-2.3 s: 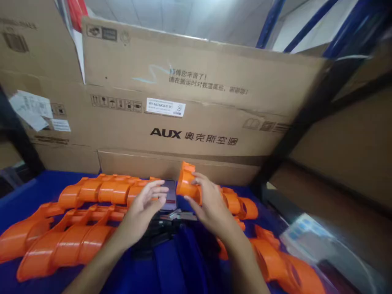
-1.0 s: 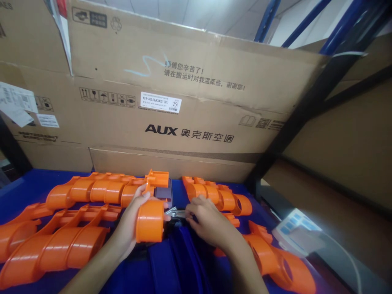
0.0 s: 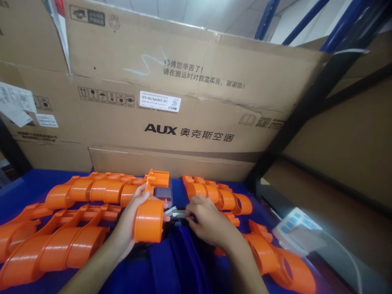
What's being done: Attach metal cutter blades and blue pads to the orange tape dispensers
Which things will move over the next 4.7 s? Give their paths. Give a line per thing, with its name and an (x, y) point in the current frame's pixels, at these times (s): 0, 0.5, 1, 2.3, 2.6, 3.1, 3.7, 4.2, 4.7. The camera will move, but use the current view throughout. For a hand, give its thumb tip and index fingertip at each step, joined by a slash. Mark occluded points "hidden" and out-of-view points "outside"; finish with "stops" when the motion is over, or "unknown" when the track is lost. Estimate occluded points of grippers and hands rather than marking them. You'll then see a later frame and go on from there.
orange tape dispenser: (150, 212) (149, 212) (149, 213) (155, 237) (156, 236) (157, 234) (155, 232) (155, 236) (155, 230)
silver metal cutter blade: hidden (179, 214) (186, 213) (182, 189) (183, 191) (182, 192) (180, 191) (173, 190) (174, 185)
left hand: (152, 190)/(152, 189) (151, 190)/(152, 190) (153, 191)/(152, 188) (157, 200)/(155, 194) (157, 196)/(156, 192) (154, 195)/(151, 189) (154, 193)/(153, 189) (158, 194)/(158, 188) (155, 190)/(157, 184)
right hand: (190, 217)/(189, 220) (191, 216)/(187, 217) (193, 213)/(185, 212) (189, 191)/(187, 186) (188, 192)/(186, 188) (187, 192)/(186, 187) (186, 192)/(183, 188) (183, 194)/(180, 189) (186, 192)/(183, 186)

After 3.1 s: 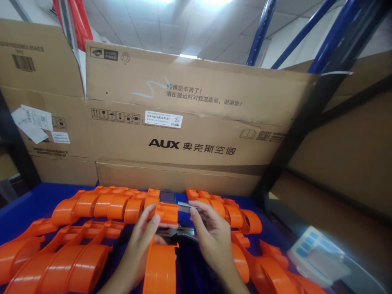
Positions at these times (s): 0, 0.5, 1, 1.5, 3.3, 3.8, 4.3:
orange tape dispenser: (161, 255) (158, 252) (159, 256) (159, 250) (135, 240) (150, 248) (166, 257)
silver metal cutter blade: (186, 208) (184, 207) (176, 206) (178, 201) (149, 190) (158, 196) (167, 203)
left hand: (158, 212)/(155, 205) (158, 209)/(157, 204) (162, 211)/(162, 203) (159, 206)/(160, 199) (137, 196)/(138, 213) unknown
right hand: (191, 208)/(189, 203) (189, 209)/(186, 204) (186, 211)/(183, 205) (190, 208)/(186, 202) (176, 246)/(177, 242) (177, 236)/(179, 234) (199, 211)/(198, 210)

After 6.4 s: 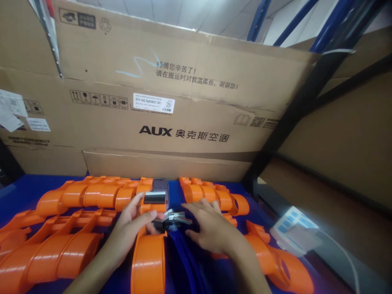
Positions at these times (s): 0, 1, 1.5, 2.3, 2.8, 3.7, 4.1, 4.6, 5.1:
orange tape dispenser: (149, 249) (131, 243) (141, 253) (144, 250) (149, 251) (149, 247) (150, 249) (153, 248) (151, 262)
silver metal cutter blade: (156, 194) (144, 185) (154, 193) (156, 192) (157, 196) (154, 194) (155, 195) (155, 194) hidden
dark glossy plate: (155, 199) (143, 190) (154, 199) (154, 198) (156, 202) (153, 201) (155, 202) (154, 201) (159, 213)
small blue plastic cap: hidden hidden hidden (184, 191) (174, 195) (167, 209) (166, 211) (164, 210) (172, 222)
left hand: (157, 207)/(153, 193) (144, 199)/(144, 193) (151, 205)/(151, 191) (153, 204)/(152, 191) (159, 207)/(158, 197) (158, 204)/(157, 196) (159, 206)/(158, 199) (159, 206)/(158, 197) (167, 241)/(168, 197)
right hand: (189, 230)/(181, 207) (200, 225)/(199, 220) (202, 236)/(201, 234) (181, 190)/(181, 183) (176, 194)/(176, 191) (170, 210)/(168, 217) (170, 213)/(169, 219) (168, 214)/(168, 216) (174, 209)/(166, 196)

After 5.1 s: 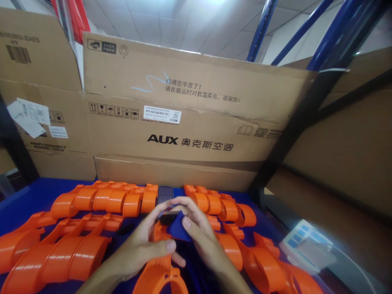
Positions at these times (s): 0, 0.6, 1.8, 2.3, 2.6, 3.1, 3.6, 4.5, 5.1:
orange tape dispenser: (160, 265) (153, 270) (151, 261) (157, 258) (160, 256) (176, 234) (180, 233) (163, 206) (162, 206)
small blue plastic cap: (179, 228) (167, 222) (157, 214) (156, 213) (156, 212) (153, 208) (154, 209) hidden hidden
long blue plastic pad: hidden hidden hidden (176, 218) (176, 213) (181, 203) (177, 208) (167, 220) (166, 222)
left hand: (175, 245)/(175, 204) (169, 221)/(172, 206) (158, 209)/(171, 205) unknown
right hand: (181, 215)/(174, 202) (174, 214)/(176, 216) (192, 211)/(192, 215) (182, 206)/(177, 202) (181, 209)/(177, 201) (186, 211)/(185, 197) (182, 215)/(179, 203) (173, 231)/(174, 204) (171, 235)/(173, 204)

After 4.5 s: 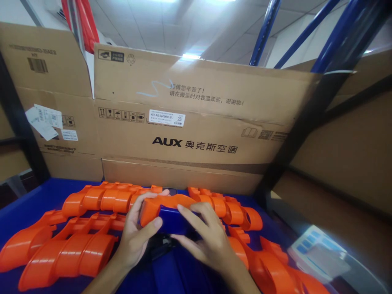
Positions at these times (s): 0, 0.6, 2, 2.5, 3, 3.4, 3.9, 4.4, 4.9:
orange tape dispenser: (168, 207) (166, 207) (187, 201) (190, 200) (188, 204) stops
orange tape dispenser: (200, 196) (200, 196) (200, 196) (200, 196) (200, 196) (200, 196) (207, 205) stops
long blue plastic pad: (173, 220) (171, 222) (172, 206) hidden hidden hidden hidden hidden hidden
left hand: (159, 215)/(153, 194) (159, 213)/(151, 200) (161, 200)/(162, 197) (158, 201)/(161, 198) (156, 200)/(160, 199) (156, 200)/(159, 200) (155, 199)/(159, 199) (156, 200)/(161, 201) (155, 199)/(160, 203)
right hand: (178, 231)/(180, 205) (176, 235)/(178, 205) (196, 204)/(198, 185) (190, 198)/(195, 185) (187, 202)/(192, 194) (213, 215)/(206, 189) (208, 213)/(202, 195) (210, 215)/(201, 195) (211, 215)/(202, 195)

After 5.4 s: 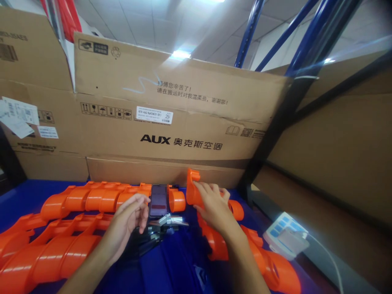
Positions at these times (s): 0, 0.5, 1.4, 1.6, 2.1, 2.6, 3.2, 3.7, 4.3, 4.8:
orange tape dispenser: (196, 189) (154, 228) (147, 228) (146, 229) (143, 228) (140, 233) (143, 240) (142, 239) (146, 243) (143, 237)
silver metal cutter blade: hidden hidden hidden hidden (166, 220) (166, 220) (175, 196) (174, 196) (172, 198) (166, 194)
left hand: (144, 197)/(149, 200) (151, 204)/(152, 198) (145, 199)/(155, 213) (144, 199)/(155, 213) (143, 198)/(154, 212) (143, 198)/(157, 216) (145, 199)/(162, 222) (149, 201)/(161, 213) (154, 205)/(153, 197) (150, 201)/(156, 198)
right hand: (198, 203)/(192, 183) (154, 271)/(143, 218) (187, 220)/(186, 224) (187, 220)/(185, 224) (173, 219)/(170, 222) (172, 217)/(169, 219) (178, 197)/(176, 196) (177, 197)/(176, 200) (173, 200)/(172, 207) (177, 200)/(173, 199)

